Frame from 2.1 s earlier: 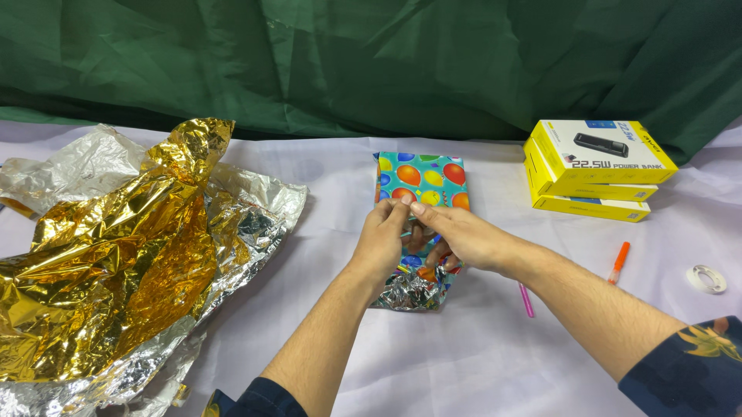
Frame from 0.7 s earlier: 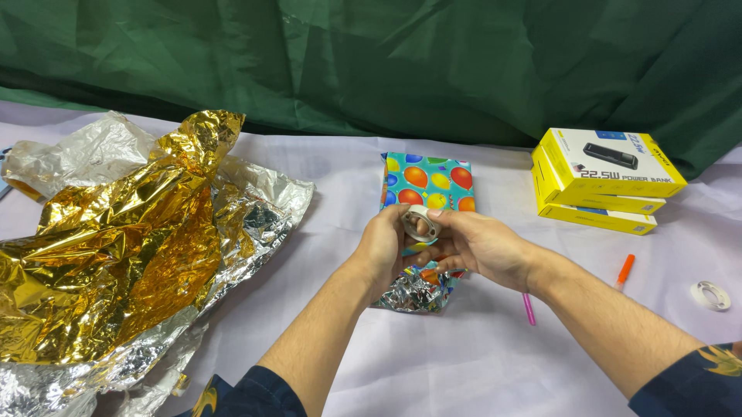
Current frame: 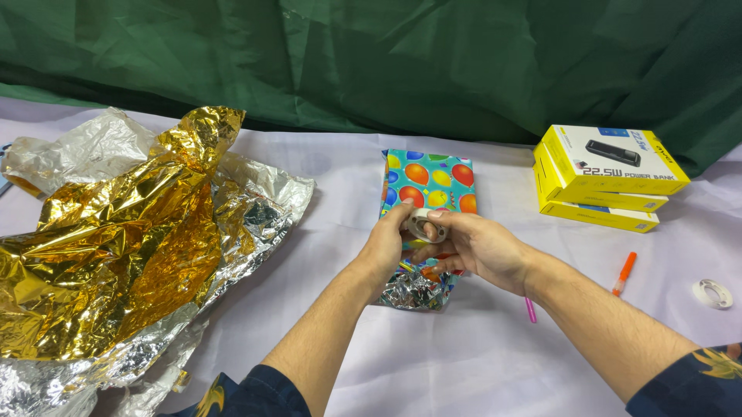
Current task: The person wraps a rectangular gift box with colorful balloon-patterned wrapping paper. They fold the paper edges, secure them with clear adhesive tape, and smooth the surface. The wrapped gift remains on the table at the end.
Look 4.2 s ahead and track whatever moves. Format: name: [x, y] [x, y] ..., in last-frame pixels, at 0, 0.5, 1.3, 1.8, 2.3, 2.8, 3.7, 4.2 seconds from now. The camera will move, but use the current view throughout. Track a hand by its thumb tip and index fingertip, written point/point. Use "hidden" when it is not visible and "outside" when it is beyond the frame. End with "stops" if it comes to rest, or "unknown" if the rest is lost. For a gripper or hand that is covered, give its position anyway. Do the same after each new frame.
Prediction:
small roll of clear tape: [428, 226] [428, 228] [434, 222] [436, 222] [437, 214] [433, 204] [433, 209] [430, 209]
left hand: [409, 202]/[434, 231] [422, 200]/[431, 227] [418, 198]/[440, 219] [421, 201]/[445, 222] [425, 195]/[442, 211] [418, 180]/[439, 199] [415, 183]/[438, 209] [413, 186]/[436, 207]
right hand: [435, 211]/[415, 234] [440, 209]/[433, 237] [455, 206]/[434, 228] [455, 203]/[423, 222] [453, 192]/[426, 212] [446, 185]/[418, 203] [445, 191]/[435, 222] [443, 195]/[443, 224]

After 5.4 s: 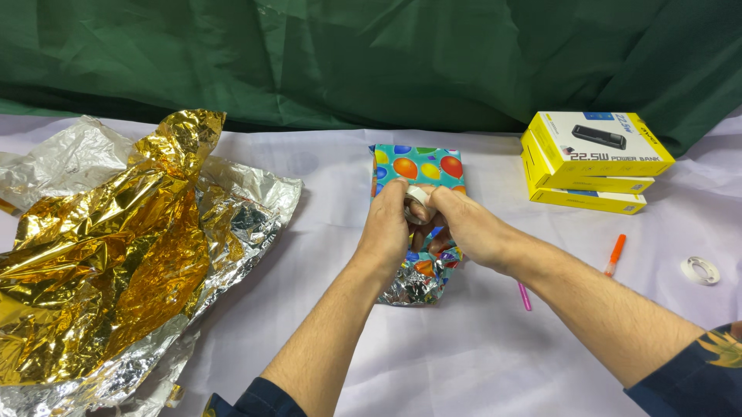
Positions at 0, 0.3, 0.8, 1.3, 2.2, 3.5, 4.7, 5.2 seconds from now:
small roll of clear tape: [417, 204] [419, 204] [416, 199] [409, 190] [412, 192] [428, 196] stops
left hand: [401, 181]/[418, 209] [402, 180]/[422, 198] [399, 178]/[432, 192] [387, 169]/[412, 189] [393, 168]/[423, 171] [417, 169]/[429, 193] [400, 163]/[430, 192] [403, 168]/[433, 196]
right hand: [433, 197]/[419, 224] [437, 190]/[401, 215] [441, 202]/[409, 211] [426, 182]/[413, 209] [427, 189]/[412, 219] [433, 183]/[435, 220] [439, 173]/[442, 215] [442, 181]/[439, 219]

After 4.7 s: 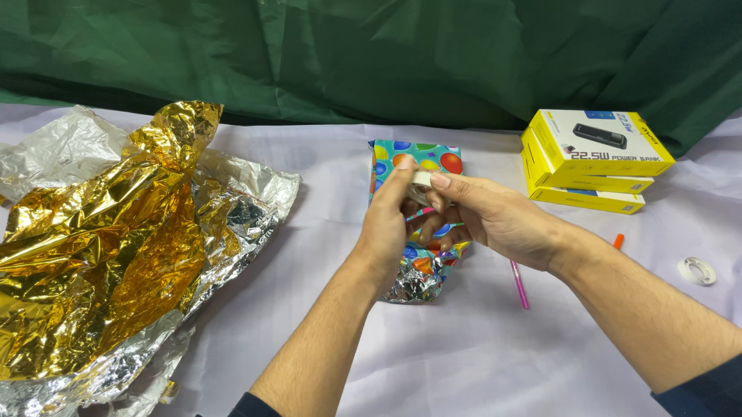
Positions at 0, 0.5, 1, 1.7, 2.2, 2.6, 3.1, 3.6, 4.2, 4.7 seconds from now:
left hand: [401, 161]/[430, 191] [404, 166]/[434, 195] [399, 173]/[437, 194] [397, 167]/[433, 194] [402, 167]/[443, 187] [403, 163]/[446, 185] [411, 167]/[441, 189] [414, 170]/[437, 194] [401, 163]/[436, 204] [401, 173]/[422, 208]
right hand: [441, 171]/[442, 214] [443, 180]/[439, 218] [445, 185]/[435, 221] [445, 177]/[429, 210] [447, 181]/[440, 214] [445, 179]/[444, 208] [442, 178]/[451, 219] [435, 182]/[438, 223] [449, 187]/[433, 217] [447, 189]/[428, 216]

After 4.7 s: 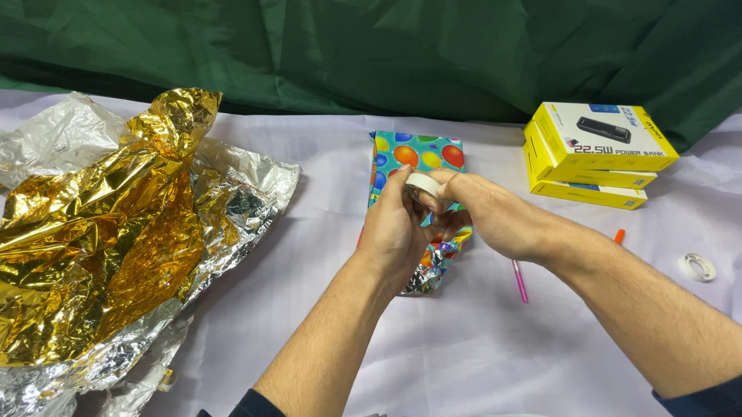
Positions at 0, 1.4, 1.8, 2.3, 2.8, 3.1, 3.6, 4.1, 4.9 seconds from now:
small roll of clear tape: [423, 192] [422, 204] [421, 204] [409, 194] [424, 178] [422, 173] [428, 185] [423, 192] [419, 186]
left hand: [403, 168]/[424, 204] [405, 191]/[420, 219] [403, 191]/[418, 218] [399, 188]/[434, 189] [402, 151]/[429, 168] [393, 149]/[435, 163] [397, 159]/[436, 182] [394, 160]/[435, 176] [389, 160]/[431, 173]
right hand: [451, 184]/[430, 212] [438, 191]/[435, 229] [439, 194]/[431, 227] [432, 193]/[413, 221] [428, 172]/[408, 201] [441, 169]/[419, 180] [440, 172]/[424, 193] [445, 169]/[415, 185] [444, 169]/[414, 183]

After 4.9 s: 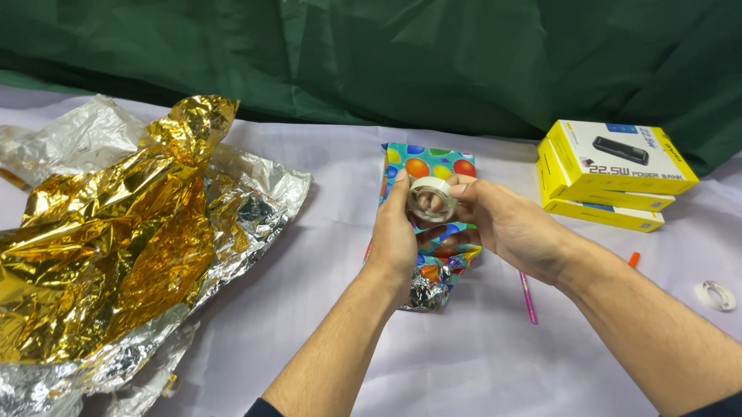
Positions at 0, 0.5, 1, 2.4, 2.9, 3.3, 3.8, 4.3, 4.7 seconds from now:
small roll of clear tape: [431, 200] [440, 214] [445, 207] [448, 190] [443, 197] [444, 188] [453, 190] [455, 202] [449, 202]
left hand: [402, 174]/[443, 188] [429, 174]/[443, 209] [432, 192]/[442, 208] [418, 176]/[444, 192] [433, 174]/[439, 198] [418, 174]/[437, 184] [429, 177]/[452, 193] [439, 186]/[453, 209] [429, 189]/[446, 208]
right hand: [457, 185]/[426, 197] [445, 187]/[434, 222] [459, 190]/[428, 208] [466, 165]/[443, 184] [460, 173]/[427, 187] [468, 168]/[437, 182] [467, 171]/[461, 199] [463, 185]/[472, 219] [459, 195]/[462, 219]

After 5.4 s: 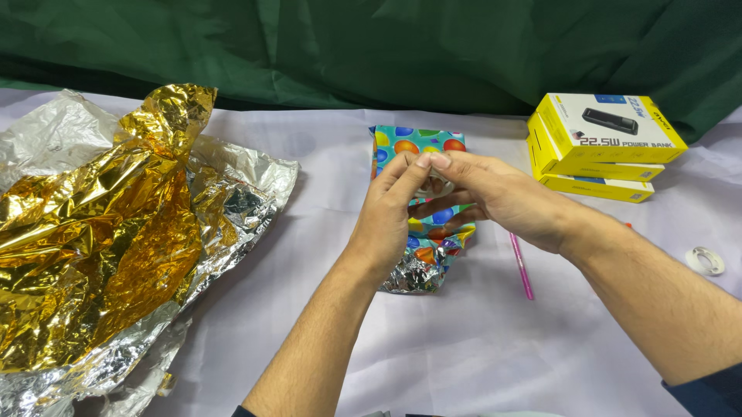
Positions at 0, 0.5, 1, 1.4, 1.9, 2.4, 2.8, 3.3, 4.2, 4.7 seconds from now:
small roll of clear tape: [435, 181] [430, 170] [442, 165] [444, 168] [454, 164] [456, 170] [460, 158] [463, 162] [458, 183] [458, 197]
left hand: [422, 151]/[436, 177] [399, 151]/[436, 155] [402, 154]/[441, 158] [418, 145]/[449, 163] [413, 149]/[451, 153] [430, 147]/[456, 171] [419, 139]/[463, 150] [429, 140]/[463, 160] [431, 169]/[458, 186] [429, 184]/[451, 207]
right hand: [442, 157]/[410, 177] [449, 149]/[407, 172] [457, 145]/[420, 175] [456, 149]/[425, 170] [474, 140]/[452, 174] [466, 149]/[425, 169] [494, 128]/[457, 171] [488, 127]/[442, 161] [492, 158]/[437, 177] [484, 180]/[441, 200]

